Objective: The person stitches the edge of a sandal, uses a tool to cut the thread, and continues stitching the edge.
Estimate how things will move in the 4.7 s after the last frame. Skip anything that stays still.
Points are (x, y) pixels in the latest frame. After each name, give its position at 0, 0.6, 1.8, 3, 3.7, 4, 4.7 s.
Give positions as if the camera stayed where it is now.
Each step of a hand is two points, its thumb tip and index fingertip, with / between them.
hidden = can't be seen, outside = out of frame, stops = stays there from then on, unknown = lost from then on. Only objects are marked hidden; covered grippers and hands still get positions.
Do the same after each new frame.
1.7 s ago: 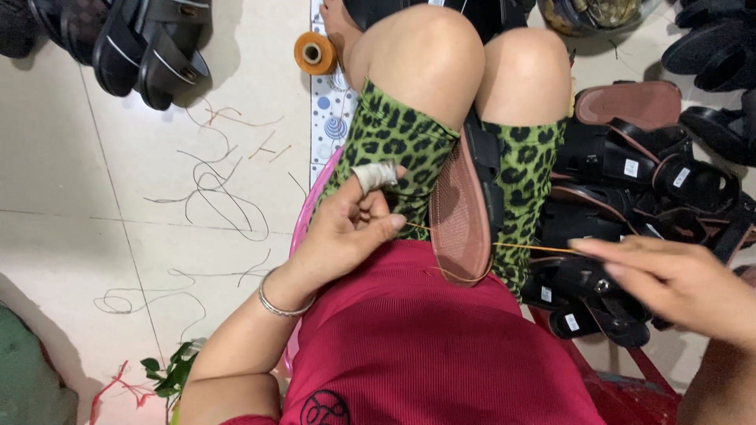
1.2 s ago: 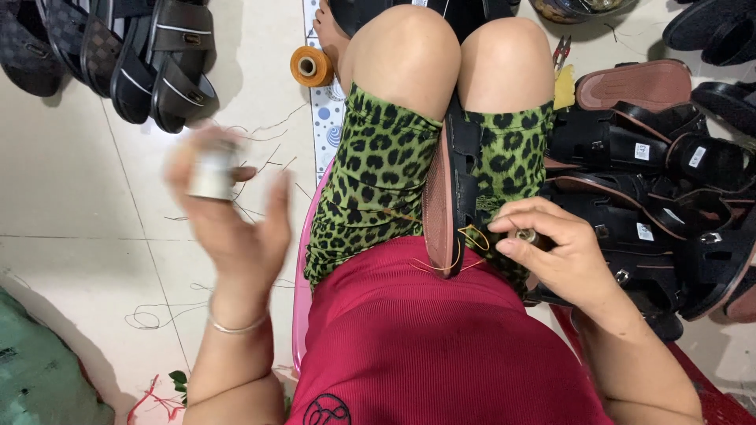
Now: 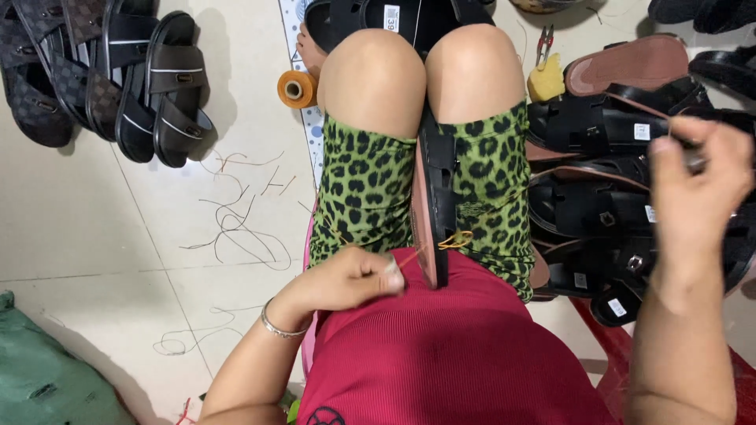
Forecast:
black sandal with brown sole: (433, 201) (433, 201) (413, 199) (431, 190) (431, 194) (434, 189) (435, 200)
wooden-handled stitching awl: (693, 158) hidden (449, 234) (446, 223) (450, 224) (453, 224) (546, 243)
orange stitching thread: (454, 241) (401, 210) (461, 160) (471, 137) (466, 139) (467, 135) (464, 234)
left hand: (402, 285)/(382, 299) (327, 135)/(364, 145) (409, 263)/(383, 271) (403, 231)/(393, 245) (384, 229)/(355, 224) (381, 268)/(379, 259) (368, 233)/(368, 224)
right hand: (665, 145)/(675, 125) (496, 233)/(504, 258) (457, 255)/(417, 233) (443, 232)/(444, 218) (445, 233)/(447, 226) (451, 231)/(447, 221) (533, 258)/(510, 224)

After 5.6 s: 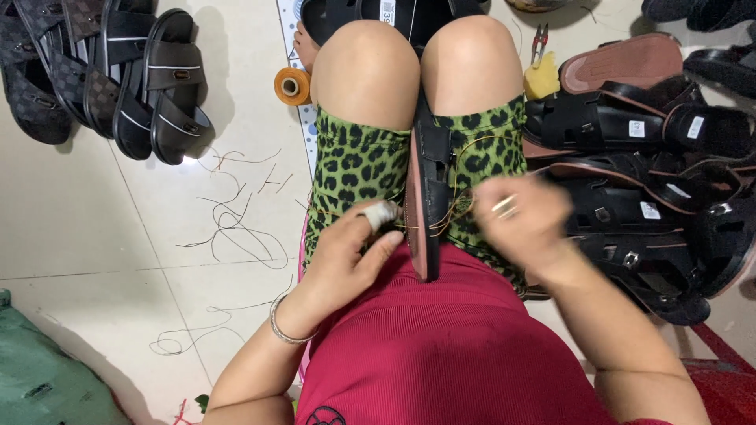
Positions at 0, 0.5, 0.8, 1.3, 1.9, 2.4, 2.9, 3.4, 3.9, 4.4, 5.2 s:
wooden-handled stitching awl: (504, 208) (500, 234) (484, 221) (507, 223) (709, 141) hidden hidden hidden hidden hidden (535, 245)
red thread snips: (539, 44) (539, 44) (539, 44) (539, 44) (539, 44) (539, 44) (539, 44) (539, 44) (539, 37) (546, 74) (498, 229)
orange stitching thread: (449, 215) (446, 223) (440, 222) (448, 221) (459, 217) (443, 219) (457, 212) (442, 202) (468, 197) (445, 215) (442, 203)
left hand: (395, 234)/(393, 216) (396, 241)/(389, 238) (393, 242)/(385, 241) (390, 238)/(368, 251) (379, 273)/(369, 287) (286, 65)/(321, 52) (223, 101)/(238, 114) (321, 131)/(341, 138) (304, 147)/(324, 153) (341, 132)/(356, 139) (415, 245)/(418, 238)
right hand: (492, 181)/(489, 186) (472, 217)/(472, 227) (495, 196)/(490, 198) (475, 216)/(483, 210) (676, 118)/(683, 113) (467, 246)/(453, 258) (593, 131)/(587, 127) (548, 49)/(545, 53) (534, 56)/(540, 41) (548, 77)/(535, 88) (486, 239)/(493, 208)

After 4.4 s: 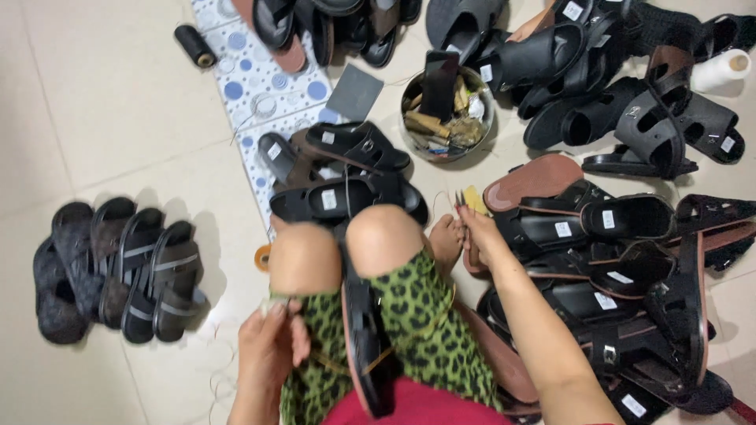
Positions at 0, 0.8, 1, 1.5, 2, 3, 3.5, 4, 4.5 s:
black sandal with brown sole: (366, 336) (366, 336) (366, 336) (366, 336) (363, 330) (364, 329) (385, 315) (385, 334) (394, 265)
wooden-handled stitching awl: hidden (457, 371) (417, 386) (435, 342) (432, 341) (422, 352) (430, 397) hidden hidden
red thread snips: (461, 207) (427, 357) (383, 368) (406, 332) (402, 332) (413, 340) (405, 364) (448, 340) (447, 261)
orange stitching thread: (384, 354) (362, 352) (333, 377) (317, 358) (318, 362) (314, 366) (336, 361) (329, 365) (287, 346)
left hand: (283, 304)/(299, 304) (332, 400)/(339, 392) (335, 399)/(343, 393) (334, 399)/(335, 410) (374, 422)/(340, 394) (382, 417)/(343, 409) (419, 399)/(383, 389) (373, 387)/(342, 378) (309, 337)/(288, 365)
right hand: (463, 209)/(457, 218) (417, 373)/(417, 343) (379, 382)/(381, 358) (408, 342)/(402, 332) (405, 342)/(400, 332) (412, 333)/(403, 326) (411, 377)/(414, 361) (429, 370)/(435, 339) (426, 288)/(432, 271)

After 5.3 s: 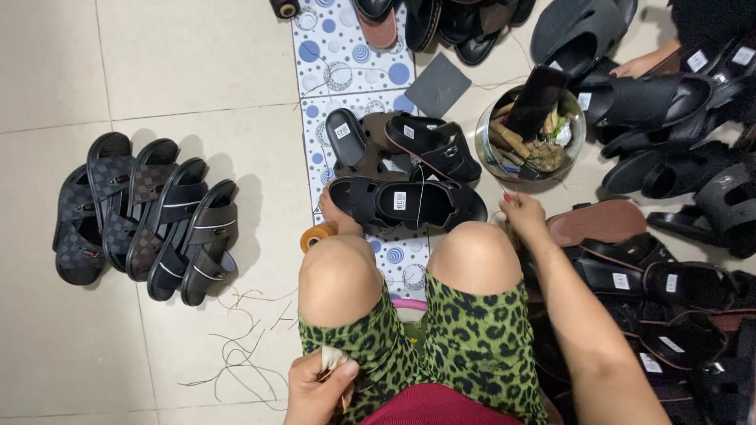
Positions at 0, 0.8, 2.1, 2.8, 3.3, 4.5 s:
black sandal with brown sole and white string: (406, 203) (470, 193) (455, 352) (443, 317) (440, 305) (436, 361)
wooden-handled stitching awl: hidden hidden (517, 417) (502, 392) hidden hidden
orange stitching thread: (343, 390) (364, 374) (417, 372) hidden hidden (386, 387)
left hand: (357, 359)/(345, 389) (371, 339)/(374, 362) (449, 416)/(429, 354) (465, 414)/(437, 364) (459, 410)/(426, 381) outside/(449, 407)
right hand: (502, 197)/(504, 192) (503, 190)/(496, 170) (517, 419)/(503, 386) (508, 397)/(479, 389) (476, 394)/(471, 377) outside/(447, 416)

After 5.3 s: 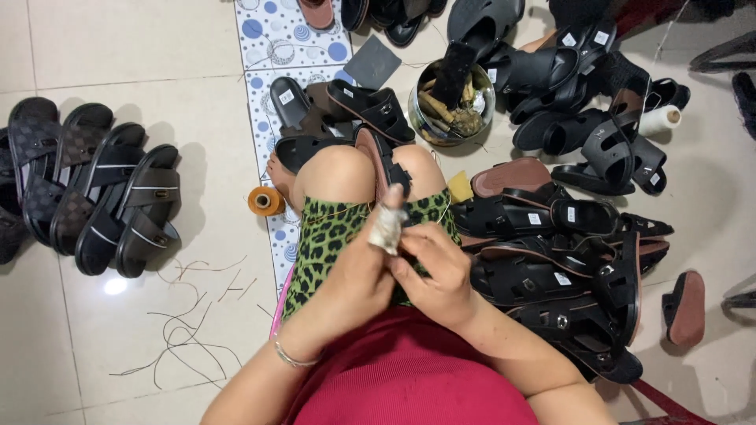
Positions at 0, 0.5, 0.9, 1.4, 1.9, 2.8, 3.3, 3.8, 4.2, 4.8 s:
black sandal with brown sole and white string: (384, 171) (383, 172) (382, 164) (390, 195) stops
wooden-handled stitching awl: hidden hidden hidden (442, 255) (442, 255) (497, 264) (477, 270) (466, 282) hidden hidden
orange stitching thread: hidden hidden (398, 192) (454, 223) (407, 203) (412, 258) (360, 253) (354, 256) (373, 252) (365, 243)
left hand: (389, 256)/(392, 182) (391, 241)/(420, 193) (386, 206)/(415, 184) (359, 249)/(359, 234) (166, 303)/(159, 304) (262, 240)/(251, 208) outside outside outside/(27, 277) (237, 236)/(247, 206)
right hand: (395, 247)/(394, 245) (414, 238)/(423, 255) (419, 236)/(424, 249) (610, 207)/(581, 206) (455, 185)/(456, 162) (482, 277)/(470, 240) (457, 265)/(452, 268) (470, 241)/(463, 246) (617, 261)/(615, 263) (632, 250)/(643, 231)

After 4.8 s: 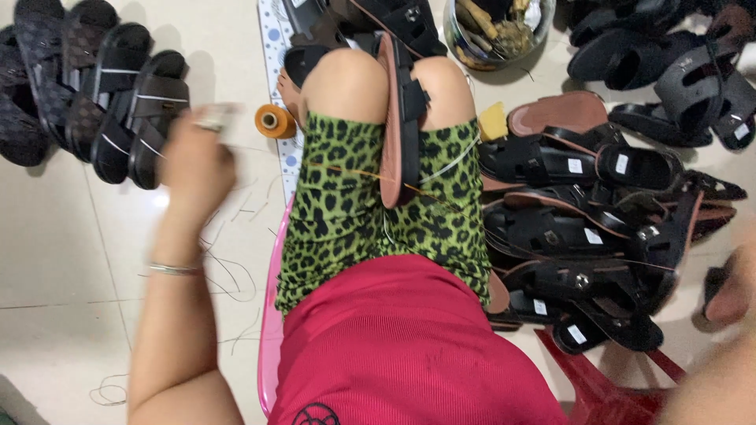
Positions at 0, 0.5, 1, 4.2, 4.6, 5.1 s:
black sandal with brown sole and white string: (399, 118) (399, 117) (400, 111) (388, 90) (388, 90) (394, 99)
wooden-handled stitching awl: hidden (435, 183) (438, 161) (455, 151) (524, 106) (441, 166)
orange stitching thread: (366, 176) (383, 181) (383, 181) (412, 148) (371, 171) (382, 174)
left hand: (221, 152)/(232, 120) (399, 201)/(393, 113) (400, 200)/(394, 120) (278, 4)/(312, 8) (218, 68)/(228, 84) (398, 198)/(391, 125)
right hand: (690, 214)/(711, 192) (439, 192)/(414, 175) (445, 179)/(419, 167) (447, 171)/(433, 189) (504, 108)/(510, 78) (449, 184)/(414, 167)

